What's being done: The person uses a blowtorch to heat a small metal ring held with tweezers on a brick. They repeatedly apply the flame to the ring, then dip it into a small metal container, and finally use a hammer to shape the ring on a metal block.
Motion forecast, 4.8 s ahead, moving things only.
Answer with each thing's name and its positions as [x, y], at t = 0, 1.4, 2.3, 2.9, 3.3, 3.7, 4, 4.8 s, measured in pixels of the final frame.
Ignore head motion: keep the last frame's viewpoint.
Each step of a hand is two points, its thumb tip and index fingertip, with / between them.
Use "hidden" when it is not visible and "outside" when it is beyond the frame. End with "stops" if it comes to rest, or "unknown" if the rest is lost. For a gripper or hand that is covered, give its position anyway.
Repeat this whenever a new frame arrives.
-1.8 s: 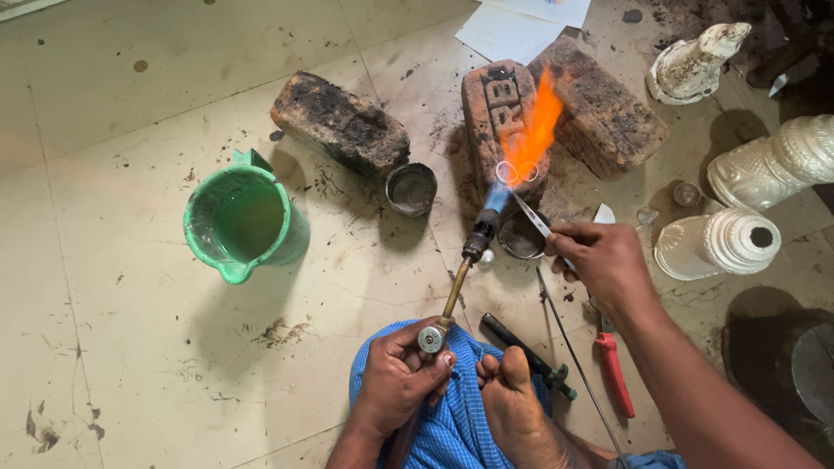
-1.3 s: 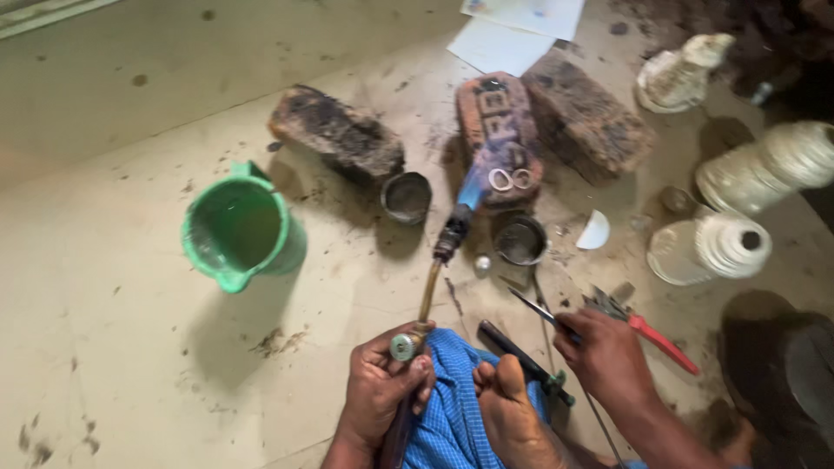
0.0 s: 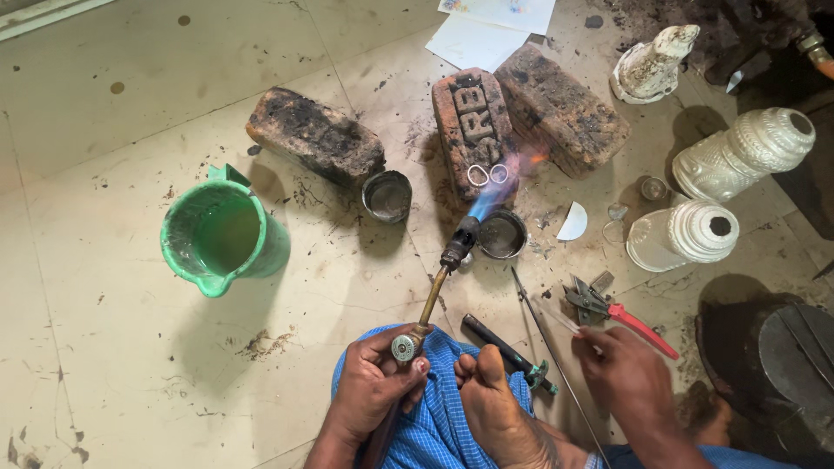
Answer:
metal tweezers: [571, 326] [581, 314] [518, 228] stops
left hand: [424, 365]/[427, 328] [422, 365]/[415, 310] [426, 356]/[411, 298] [417, 353]/[422, 314] [415, 355]/[419, 315] [419, 356]/[414, 302] [416, 352]/[414, 299] [413, 353]/[420, 307]
right hand: [581, 344]/[585, 332] [607, 337]/[606, 323] [529, 235]/[524, 233] stops

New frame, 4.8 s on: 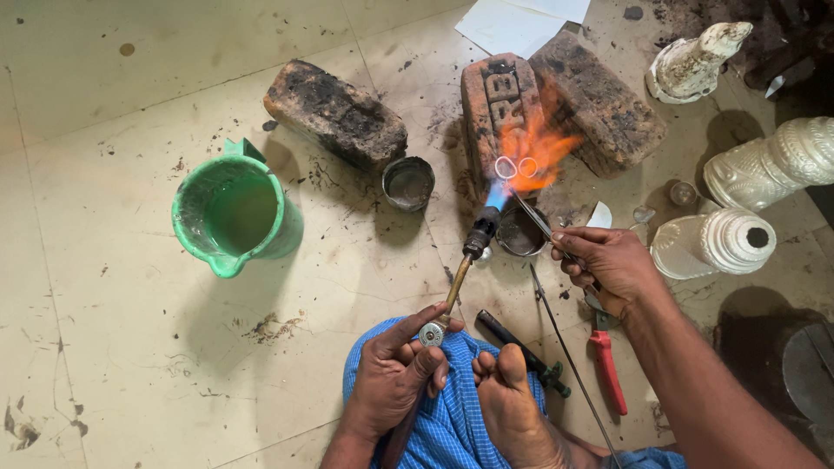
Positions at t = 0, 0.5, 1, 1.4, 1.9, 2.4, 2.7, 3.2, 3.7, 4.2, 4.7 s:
left hand: [435, 351]/[442, 304] [435, 351]/[441, 303] [423, 350]/[436, 303] [429, 352]/[437, 304] [429, 353]/[438, 305] [430, 354]/[439, 305] [430, 354]/[438, 305] [430, 352]/[437, 306] [435, 368]/[441, 325] [429, 365]/[434, 321] [435, 368]/[435, 310]

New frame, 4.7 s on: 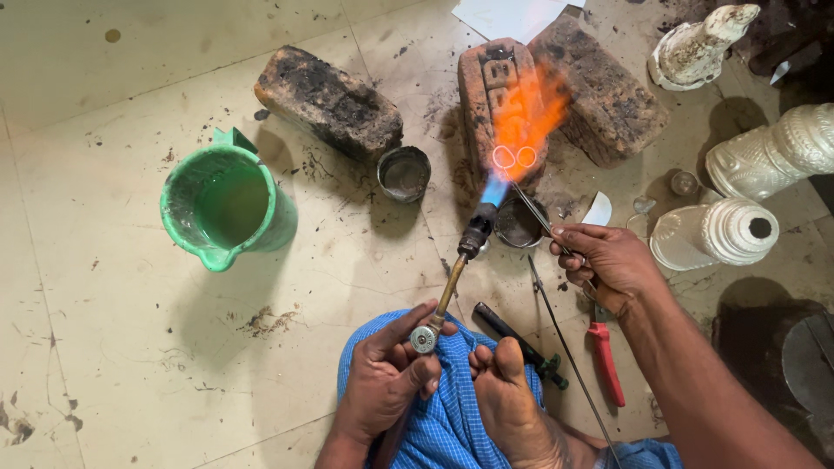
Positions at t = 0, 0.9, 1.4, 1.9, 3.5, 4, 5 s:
gas blowtorch with brass neck: [450, 288] [439, 283] [408, 275] [415, 278] [471, 268] [458, 281] [449, 274]
metal tweezers: [545, 221] [542, 217] [547, 210] [541, 204] [569, 215] [550, 224] [534, 296]
left hand: [431, 361]/[433, 303] [420, 348]/[426, 302] [382, 345]/[394, 300] [389, 347]/[405, 302] [438, 336]/[456, 303] [427, 343]/[441, 309] [411, 341]/[428, 307]
right hand: [562, 232]/[553, 231] [562, 231]/[552, 229] [562, 230]/[564, 214] [559, 231]/[559, 214] [587, 240]/[579, 232] [567, 244]/[558, 239] [556, 316]/[554, 304]

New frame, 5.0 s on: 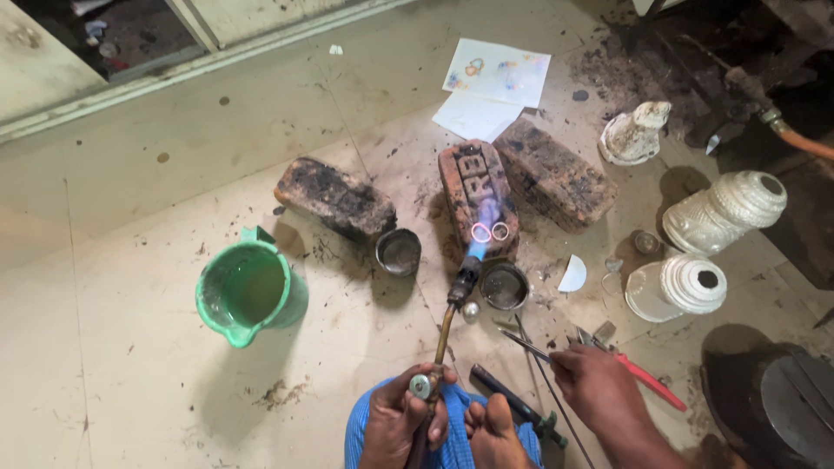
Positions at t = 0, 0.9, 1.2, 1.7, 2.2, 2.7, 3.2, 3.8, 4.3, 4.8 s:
gas blowtorch with brass neck: [443, 336] [443, 333] [420, 340] [415, 339] [409, 339] [420, 343] [451, 349] [454, 346] [464, 347] [458, 334]
metal tweezers: [532, 349] [544, 350] [541, 277] [508, 239] [483, 295] [470, 316] [533, 374] [531, 376] [559, 341] [536, 274]
oval metal ring: [481, 233] [481, 233] [481, 233] [476, 233] [431, 272] [394, 304] stops
left hand: [414, 403]/[428, 369] [414, 395]/[433, 364] [391, 417]/[406, 378] [383, 415]/[398, 376] [379, 414]/[395, 375] [393, 410]/[411, 375] [418, 408]/[439, 379] [421, 409]/[439, 378] [436, 402]/[453, 375] [432, 391]/[449, 363]
right hand: [556, 366]/[552, 355] [569, 375]/[565, 355] [570, 316]/[569, 296] [530, 257]/[529, 248] [496, 305]/[495, 299] [482, 332]/[480, 318] [556, 398]/[556, 385] [558, 409]/[555, 389] [575, 362]/[571, 354] [548, 290]/[550, 275]

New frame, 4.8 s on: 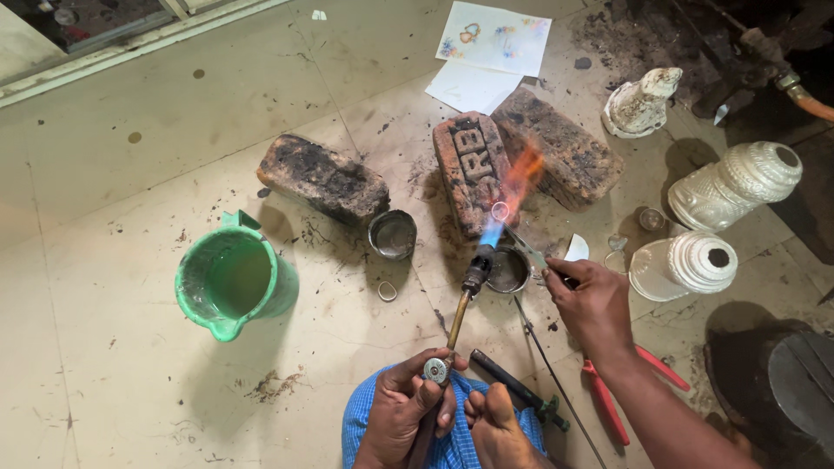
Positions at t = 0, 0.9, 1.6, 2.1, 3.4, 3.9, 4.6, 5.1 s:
metal tweezers: [536, 257] [530, 260] [527, 257] [528, 257] [518, 257] stops
right hand: [548, 273]/[550, 257] [542, 273]/[544, 262] [540, 272]/[542, 262] [539, 274]/[542, 264] [530, 280]/[532, 269] [533, 280]/[535, 268] stops

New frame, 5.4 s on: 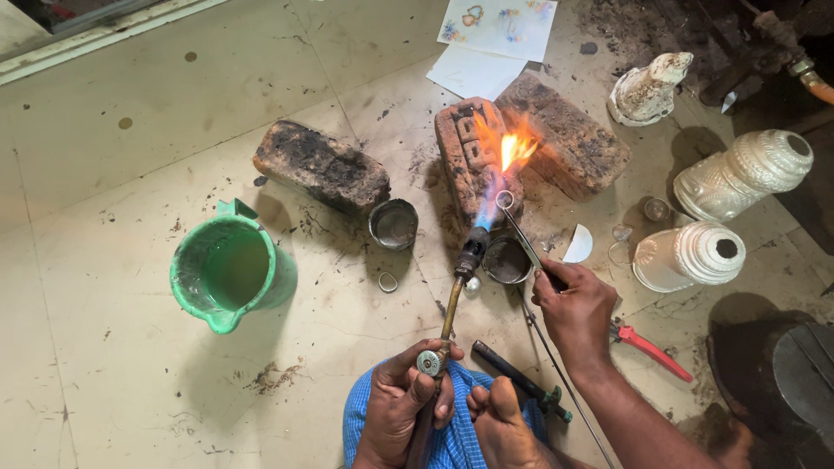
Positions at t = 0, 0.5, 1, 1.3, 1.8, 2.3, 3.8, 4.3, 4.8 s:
metal tweezers: [525, 244] [526, 245] [527, 245] [527, 246] [527, 245] [528, 246] [580, 286] [548, 254] [548, 253]
right hand: [541, 273]/[545, 261] [540, 273]/[545, 261] [540, 273]/[543, 263] [539, 273]/[544, 264] [540, 273]/[544, 264] [539, 273]/[545, 264] [571, 288]/[574, 266] [553, 268]/[553, 250] [551, 268]/[553, 250]

